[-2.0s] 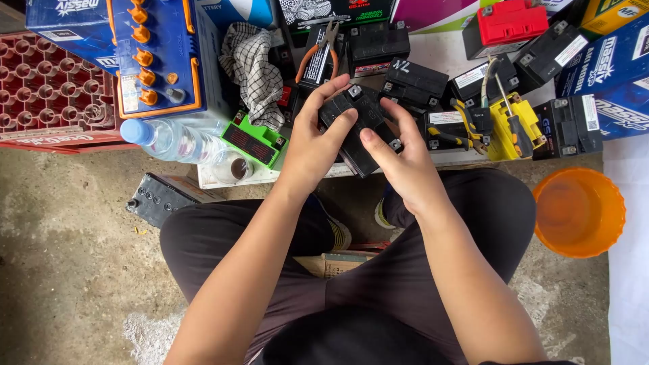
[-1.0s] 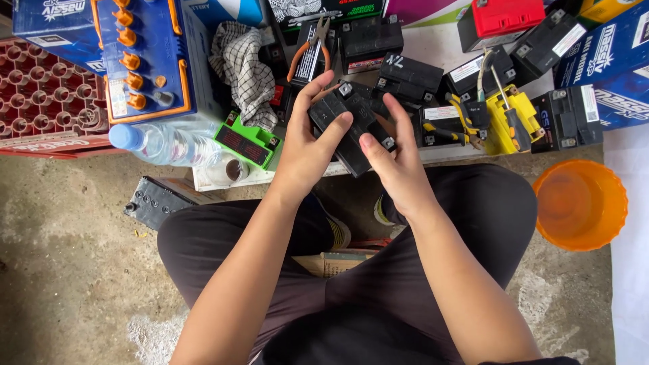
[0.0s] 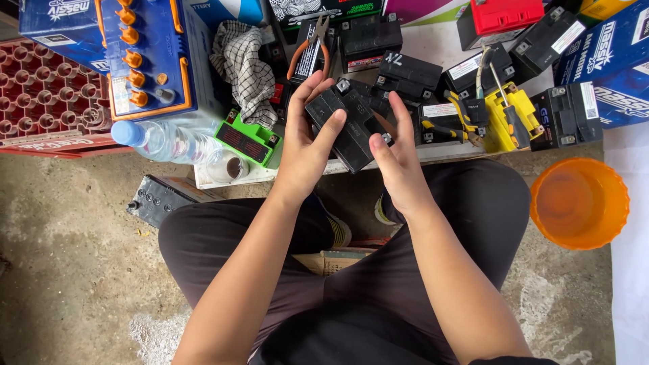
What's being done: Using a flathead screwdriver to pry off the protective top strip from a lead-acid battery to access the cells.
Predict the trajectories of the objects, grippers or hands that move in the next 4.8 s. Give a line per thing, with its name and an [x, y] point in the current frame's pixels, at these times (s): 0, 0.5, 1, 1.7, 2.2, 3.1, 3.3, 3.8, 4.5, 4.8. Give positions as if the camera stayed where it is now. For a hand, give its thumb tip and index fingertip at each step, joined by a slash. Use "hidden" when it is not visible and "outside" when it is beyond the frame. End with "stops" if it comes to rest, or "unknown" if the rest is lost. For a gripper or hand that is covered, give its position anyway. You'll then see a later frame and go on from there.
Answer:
black battery with red and white label: [350, 124] [352, 123] [352, 123] [339, 114] [400, 69] [440, 10] [435, 16] [433, 24] [442, 27] [442, 27]
left hand: [341, 115]/[317, 75] [353, 147]/[346, 110] [358, 171]/[357, 148] [313, 169]/[317, 141] [333, 148]/[336, 120] [364, 131]/[364, 110] [365, 131]/[365, 112] [370, 125]/[366, 110] [379, 136]/[364, 111] [357, 166]/[346, 137]
right hand: [370, 136]/[392, 91] [402, 135]/[406, 98] [406, 144]/[411, 110] [326, 149]/[362, 76] [389, 98]/[418, 17] [436, 42]/outside [433, 47]/outside [431, 55]/outside [458, 7]/outside [471, 144]/[489, 110]

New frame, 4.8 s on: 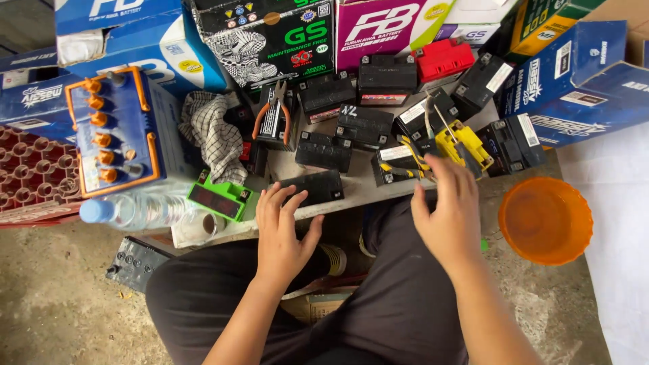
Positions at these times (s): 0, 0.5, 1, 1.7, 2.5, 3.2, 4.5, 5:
flathead screwdriver with black and orange handle: [453, 140] [453, 140] [453, 140] [453, 140] [453, 140] [453, 140] [452, 138] [493, 143]
left hand: [320, 215]/[304, 191] [300, 256]/[288, 235] [299, 282]/[280, 251] [298, 235]/[281, 210] [346, 219]/[314, 183] [330, 233]/[299, 197] [311, 228]/[299, 196] [305, 241]/[295, 213]
right hand: [420, 185]/[427, 157] [425, 234]/[443, 211] [418, 236]/[442, 216] [423, 254]/[445, 230] [410, 220]/[418, 209] [406, 230]/[414, 217] [447, 161]/[467, 143] [493, 172]/[506, 161]

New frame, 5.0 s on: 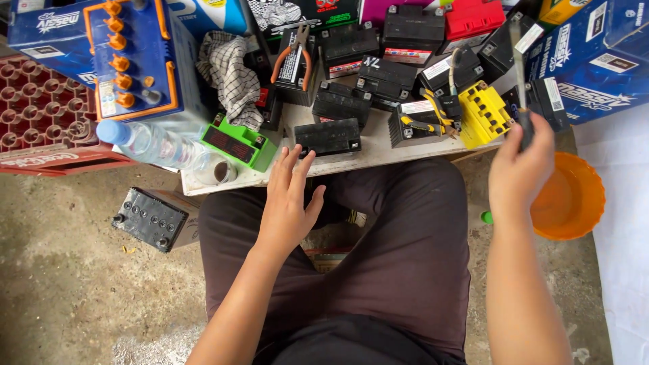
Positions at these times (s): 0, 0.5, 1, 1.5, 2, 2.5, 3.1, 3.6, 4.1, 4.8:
flathead screwdriver with black and orange handle: [522, 96] [388, 205] [386, 196] [380, 189] [377, 188] [378, 186] [378, 182] [377, 184] [381, 180] [374, 181]
left hand: [320, 186]/[314, 155] [335, 168]/[313, 116] [337, 158]/[324, 118] [338, 159]/[326, 120] [337, 159]/[325, 119] [337, 159]/[325, 119] [319, 114]/[327, 122] [312, 114]/[326, 122] stops
right hand: [518, 127]/[533, 116] [391, 226]/[396, 205] [390, 214]/[390, 191] [386, 212]/[385, 194] [380, 209]/[378, 194] [383, 206]/[382, 191] [385, 205]/[379, 185] [385, 207]/[379, 189] [389, 201]/[384, 187] [382, 203]/[377, 187]

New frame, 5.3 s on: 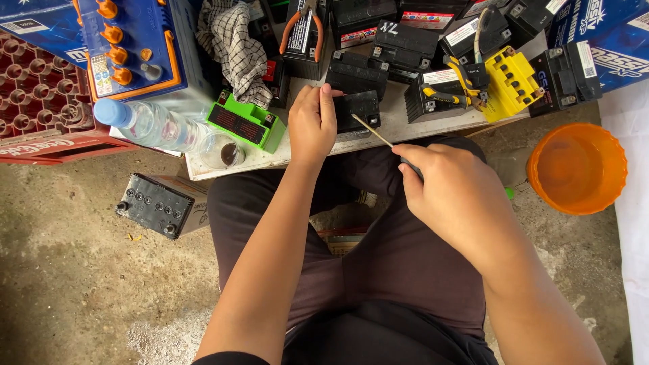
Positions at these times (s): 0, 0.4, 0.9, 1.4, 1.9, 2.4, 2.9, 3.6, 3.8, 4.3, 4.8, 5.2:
black lead-acid battery with top strip: [350, 112] [350, 112] [342, 113] [342, 113] [342, 112] [343, 114] [345, 116] [341, 117] [341, 117] [341, 117] [343, 119] [347, 133]
small green battery: [244, 123] [244, 123] [244, 123] [244, 123] [244, 123] [244, 123] [244, 123] [244, 123] [244, 123] [242, 123] [264, 132] [287, 135]
flathead screwdriver with black and orange handle: [391, 146] [390, 151] [383, 154] [371, 160] [378, 156] [395, 160] [407, 156] [398, 119] [390, 91] [364, 99] [351, 85] [356, 109]
left hand: [324, 87]/[341, 94] [315, 87]/[342, 93] [339, 132]/[316, 93] [340, 132]/[319, 96] [338, 131]/[317, 94] [346, 137]/[313, 100] [348, 140]/[316, 105] [299, 156]/[287, 98] [279, 162]/[264, 101] [263, 127]/[276, 112] [262, 156]/[277, 117] [286, 154]/[294, 115]
right hand: [407, 170]/[397, 149] [404, 173]/[394, 153] [396, 176]/[387, 157] [383, 183]/[374, 164] [390, 180]/[383, 160] [401, 179]/[403, 152] [413, 177]/[412, 159] [367, 157]/[395, 121] [364, 135]/[384, 89] [360, 145]/[373, 73] [359, 141]/[361, 91] [359, 156]/[366, 111]

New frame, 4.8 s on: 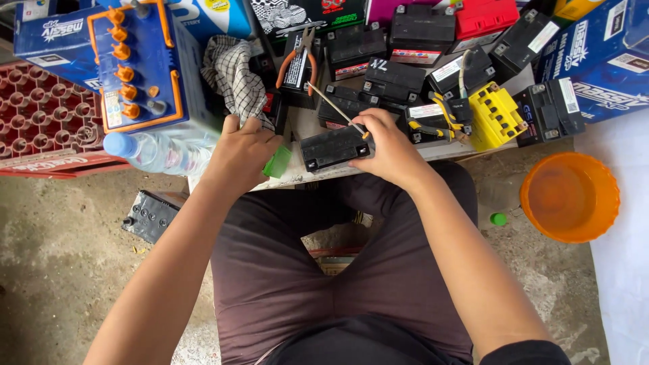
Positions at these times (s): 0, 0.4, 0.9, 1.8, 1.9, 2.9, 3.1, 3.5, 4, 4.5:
black lead-acid battery with top strip: [336, 148] [339, 162] [354, 164] [392, 164] [391, 162] [399, 153] [398, 151] [408, 151] [419, 147] [384, 148]
small green battery: [264, 157] [288, 160] [304, 162] [317, 158] [320, 159] [321, 153] [313, 154] [317, 149] [355, 166] [334, 159]
flathead screwdriver with black and orange handle: [345, 117] [348, 138] [365, 151] [438, 171] [442, 170] [466, 161] [467, 161] [480, 163] [494, 162] [449, 158]
left hand: [261, 178]/[276, 143] [284, 178]/[292, 141] [302, 185]/[309, 145] [307, 186]/[308, 136] [313, 188]/[314, 141] [316, 181]/[311, 136] [310, 181]/[303, 137] [311, 178]/[307, 129] [351, 192]/[346, 148] [340, 183]/[332, 139]
right hand: [352, 168]/[354, 122] [351, 183]/[359, 140] [353, 183]/[376, 151] [387, 194]/[433, 157] [387, 192]/[431, 156] [396, 185]/[450, 148] [396, 184]/[448, 148] [401, 184]/[460, 145] [409, 180]/[472, 145] [382, 178]/[433, 139]

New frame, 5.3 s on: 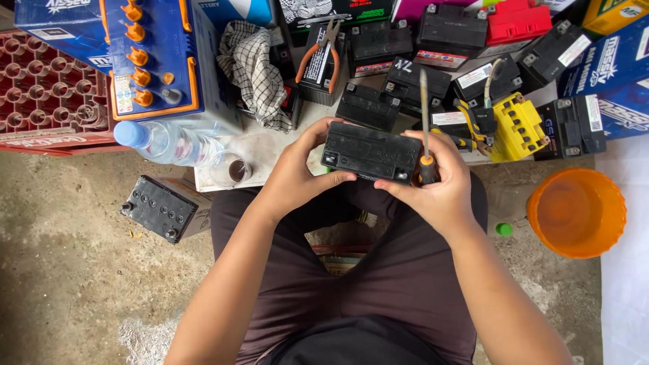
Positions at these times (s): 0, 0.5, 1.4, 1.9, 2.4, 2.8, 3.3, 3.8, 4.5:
small green battery: [358, 172] [369, 182] stops
flathead screwdriver with black and orange handle: [426, 140] [428, 135] [444, 230] [443, 222] [437, 224] [429, 231] [423, 228] [437, 223] [421, 224]
left hand: [356, 181]/[342, 116] [361, 183]/[333, 129] [364, 187]/[338, 116] [369, 179]/[358, 126] [369, 179]/[356, 127] [370, 180]/[357, 127] [370, 177]/[356, 124] [369, 162]/[351, 124] [369, 161]/[347, 124]
right hand: [377, 181]/[408, 131] [396, 171]/[449, 119] [451, 263]/[450, 233] [453, 258]/[446, 225] [448, 262]/[441, 228] [436, 264]/[432, 233] [427, 262]/[428, 229] [445, 260]/[439, 228] [422, 260]/[423, 229]

